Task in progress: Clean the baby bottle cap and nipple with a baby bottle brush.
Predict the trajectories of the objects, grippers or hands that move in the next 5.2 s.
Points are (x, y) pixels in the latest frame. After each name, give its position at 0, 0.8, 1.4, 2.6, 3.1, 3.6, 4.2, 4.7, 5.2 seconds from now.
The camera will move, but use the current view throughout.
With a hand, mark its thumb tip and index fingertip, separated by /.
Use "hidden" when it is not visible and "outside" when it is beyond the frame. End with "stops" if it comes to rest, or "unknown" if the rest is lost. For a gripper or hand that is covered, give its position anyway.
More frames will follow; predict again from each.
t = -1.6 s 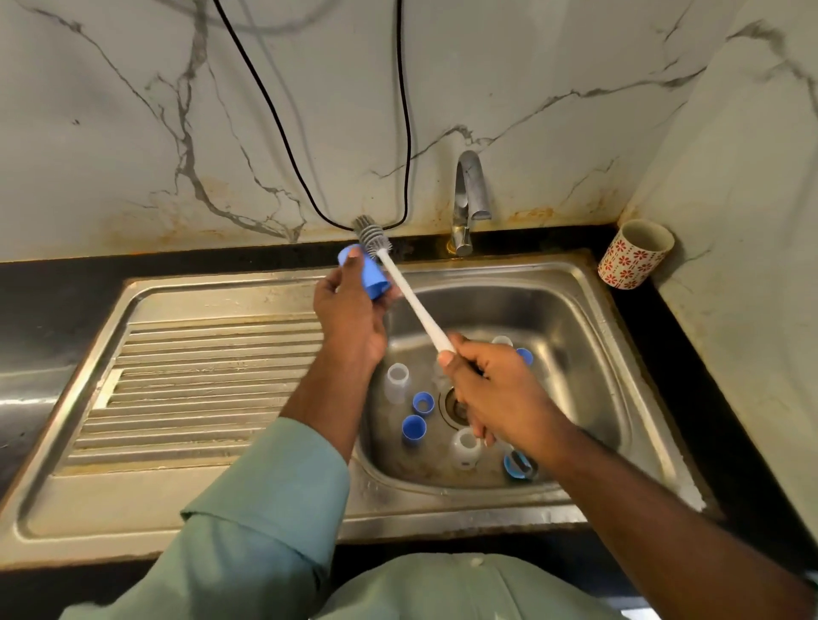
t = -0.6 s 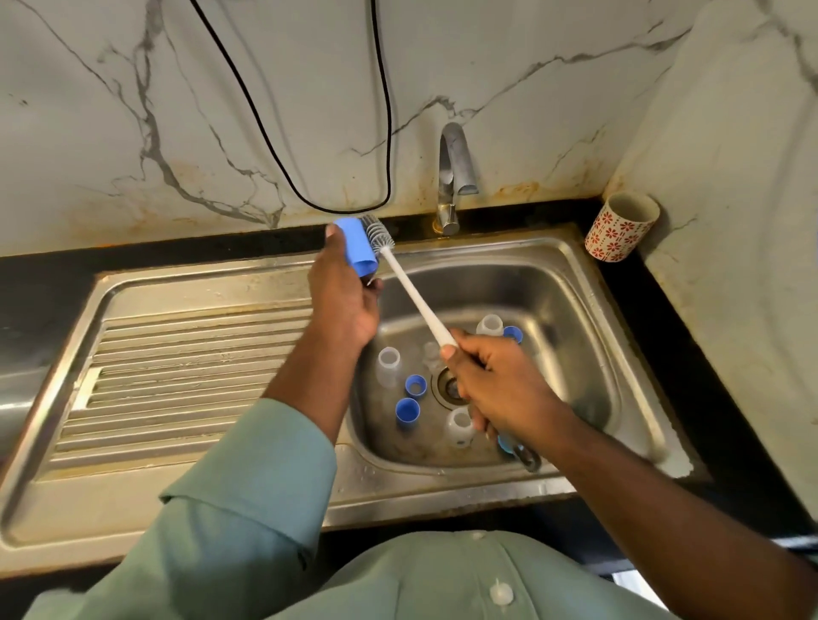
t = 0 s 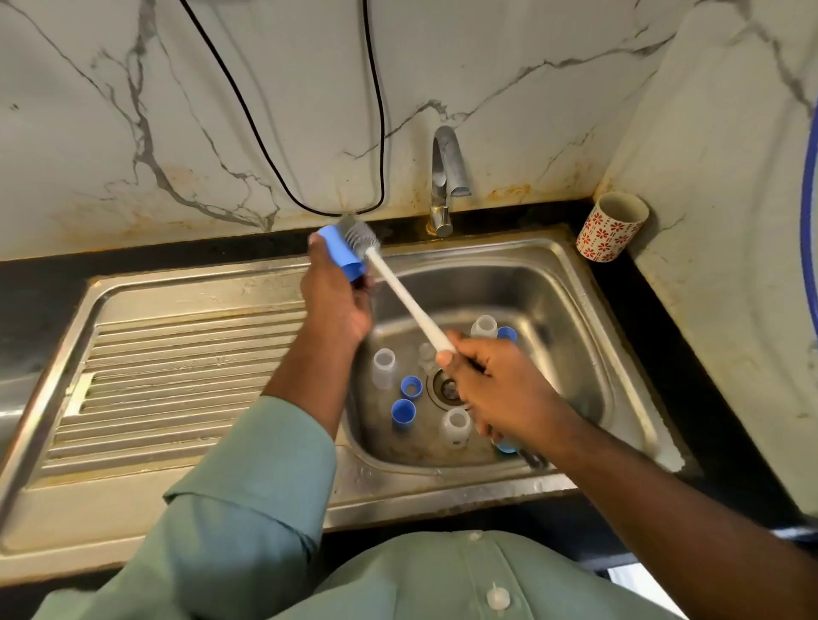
white and grey bottle brush: (435, 335) (457, 344) (463, 338) (520, 354) (580, 331) (575, 331) (599, 337) (504, 370) (454, 411)
periwinkle blue bottle cap: (341, 252) (365, 260) (375, 272) (413, 277) (510, 350) (505, 369) (500, 388) stops
teal blue rounded bottle cap: hidden hidden hidden (530, 410) (530, 410) (530, 410) (482, 337) (389, 313) (363, 304)
left hand: (326, 236)/(343, 250) (354, 228)/(372, 254) (373, 244)/(366, 251) (405, 250)/(413, 274) (515, 362)/(518, 343) (508, 400)/(519, 367) (505, 338)/(486, 323) (393, 294)/(385, 303) (364, 294)/(358, 287)
right hand: (445, 351)/(432, 350) (464, 354)/(450, 365) (477, 350)/(462, 328) (533, 376)/(516, 357) (582, 338)/(579, 319) (579, 339)/(575, 321) (605, 352)/(596, 328) (528, 381)/(510, 350) (462, 415)/(451, 428)

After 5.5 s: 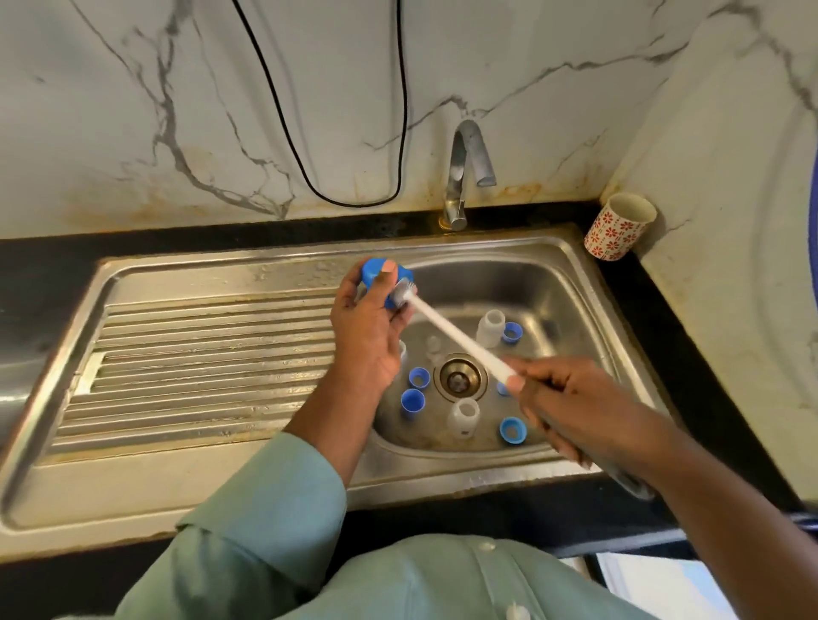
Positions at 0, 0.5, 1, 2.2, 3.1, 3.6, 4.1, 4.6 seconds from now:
white and grey bottle brush: (496, 367) (554, 346) (559, 348) (535, 366) (518, 364) (510, 355) (510, 354) (502, 346)
teal blue rounded bottle cap: (386, 280) (420, 275) (440, 234) (380, 266) (380, 264) (386, 260) (393, 251) (399, 249)
left hand: (398, 269)/(383, 261) (429, 261)/(414, 258) (429, 244)/(443, 240) (366, 212)/(380, 240) (347, 221)/(368, 251) (393, 220)/(370, 248) (391, 213)/(373, 240) (373, 221)/(382, 242)
right hand: (505, 379)/(487, 373) (565, 361)/(541, 350) (574, 353)/(538, 357) (550, 385)/(523, 368) (525, 375)/(508, 374) (510, 362)/(494, 340) (519, 364)/(495, 349) (512, 358)/(491, 340)

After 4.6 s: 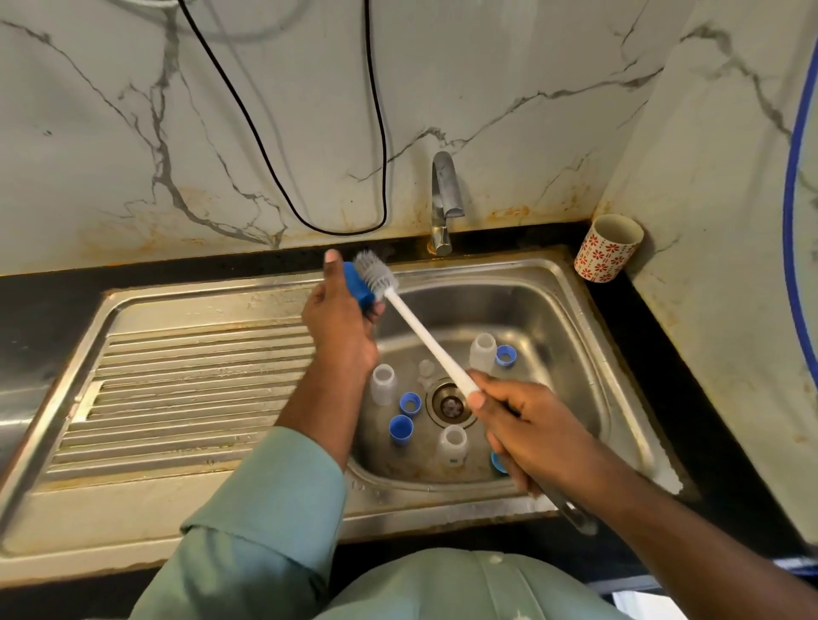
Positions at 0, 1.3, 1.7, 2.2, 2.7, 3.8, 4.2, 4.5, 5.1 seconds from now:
white and grey bottle brush: (461, 380) (461, 363) (489, 381) (533, 377) (594, 369) (514, 387) (499, 403) (478, 388) (463, 408)
teal blue rounded bottle cap: (358, 285) (371, 271) (382, 293) (434, 297) (517, 364) (527, 390) stops
periwinkle blue bottle cap: (400, 428) (400, 428) (400, 428) (400, 428) (400, 428) (381, 373) (372, 348) (374, 317) (364, 341)
left hand: (340, 256)/(351, 275) (362, 245)/(363, 264) (384, 267)/(385, 274) (429, 272)/(427, 273) (517, 377)/(518, 349) (407, 422)/(407, 414) (365, 337)/(368, 334) (365, 312)/(363, 304) (344, 307)/(379, 319)
right hand: (470, 392)/(452, 373) (471, 379)/(451, 360) (501, 390)/(478, 375) (545, 394)/(523, 375) (599, 379)/(590, 355) (518, 394)/(506, 382) (519, 411)/(499, 383) (489, 400)/(475, 391) (479, 424)/(464, 403)

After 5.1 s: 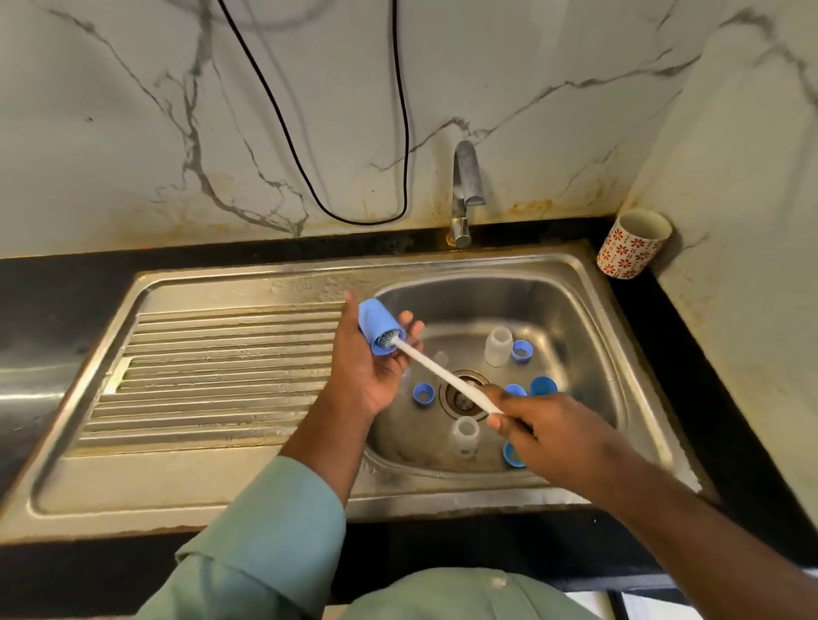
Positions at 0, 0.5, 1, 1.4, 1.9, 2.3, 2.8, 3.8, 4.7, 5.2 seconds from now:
white and grey bottle brush: (476, 395) (489, 391) (491, 366) (490, 365) (486, 351) (477, 348) (461, 348) (457, 335) (447, 319) (462, 325)
periwinkle blue bottle cap: (380, 326) (394, 298) (390, 294) (386, 264) (368, 277) (363, 279) (351, 271) (353, 246) (378, 245) (381, 248)
left hand: (361, 292)/(396, 305) (386, 276)/(409, 280) (373, 259)/(408, 270) (359, 230)/(405, 239) (334, 237)/(377, 259) (325, 243)/(356, 264) (353, 237)/(353, 254) (344, 209)/(355, 229) (363, 206)/(377, 229) (375, 212)/(377, 236)
right hand: (492, 411)/(477, 390) (503, 407)/(494, 409) (513, 394)/(497, 365) (509, 375)/(483, 372) (495, 387)/(489, 353) (501, 355)/(509, 379) (475, 361)/(467, 378) (460, 347)/(464, 372) (456, 331)/(447, 356) (471, 334)/(462, 361)

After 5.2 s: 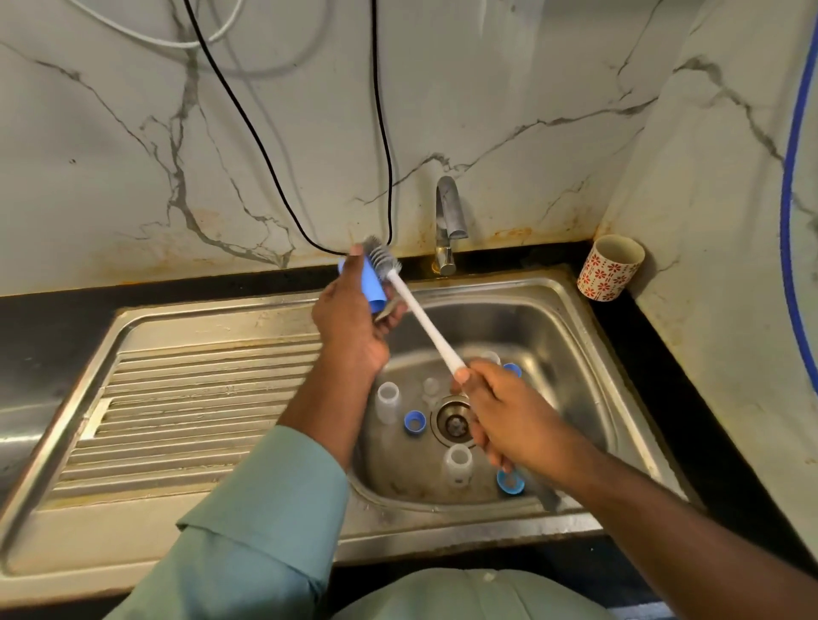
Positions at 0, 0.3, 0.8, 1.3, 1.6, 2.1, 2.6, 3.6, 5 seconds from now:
white and grey bottle brush: (451, 359) (452, 352) (455, 375) (463, 389) (475, 384) (477, 390) (465, 371) (490, 354) (496, 400)
periwinkle blue bottle cap: (368, 284) (385, 289) (370, 298) (334, 286) (357, 286) (353, 282) (361, 284) (378, 306) hidden
left hand: (362, 249)/(364, 271) (375, 259)/(376, 279) (359, 260)/(363, 279) (339, 251)/(339, 270) (363, 257)/(365, 270) (337, 258)/(364, 273) (376, 258)/(369, 267) (387, 270)/(398, 281) (416, 434)/(421, 420)
right hand: (460, 368)/(453, 395) (460, 365)/(454, 392) (459, 380)/(453, 408) (460, 393)/(454, 422) (474, 390)/(468, 418) (475, 396)/(468, 421) (462, 380)/(457, 402) (500, 360)/(488, 391) (503, 400)/(512, 422)

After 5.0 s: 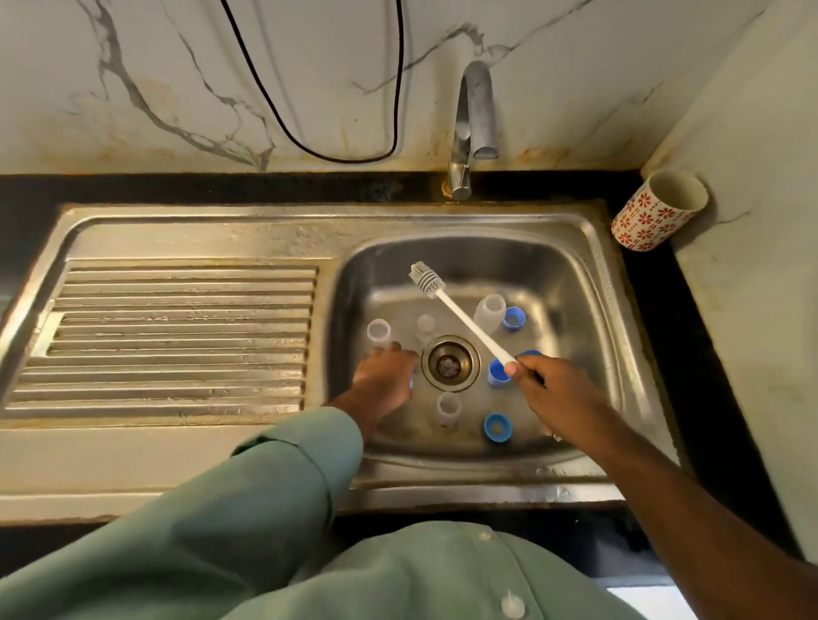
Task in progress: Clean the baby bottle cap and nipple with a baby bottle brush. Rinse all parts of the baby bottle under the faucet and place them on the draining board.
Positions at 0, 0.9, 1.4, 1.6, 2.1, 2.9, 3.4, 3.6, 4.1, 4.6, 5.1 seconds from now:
white and grey bottle brush: (496, 349) (503, 349) (683, 293) (684, 270) (705, 211) (744, 211) stops
clear plastic baby bottle: (489, 312) (489, 312) hidden hidden hidden (495, 307) (465, 290) (455, 261) (453, 266) (447, 282) (450, 287)
left hand: (406, 381)/(412, 365) (414, 374)/(404, 362) (586, 269)/(588, 227) (623, 251)/(639, 205) (621, 255)/(625, 215) (414, 300)/(421, 269) (469, 184)/(455, 151) (460, 174)/(454, 177) (449, 180)/(456, 171) (450, 170)/(446, 158) (455, 171)/(446, 157)
right hand: (508, 363)/(514, 389) (515, 358)/(516, 372) (724, 308)/(710, 303) (751, 268)/(720, 287) (812, 161)/(742, 168) (491, 301)/(498, 284) (456, 295)/(471, 271) (444, 267)/(454, 245) (444, 268)/(451, 250) (442, 278)/(454, 257) (465, 265)/(443, 270)

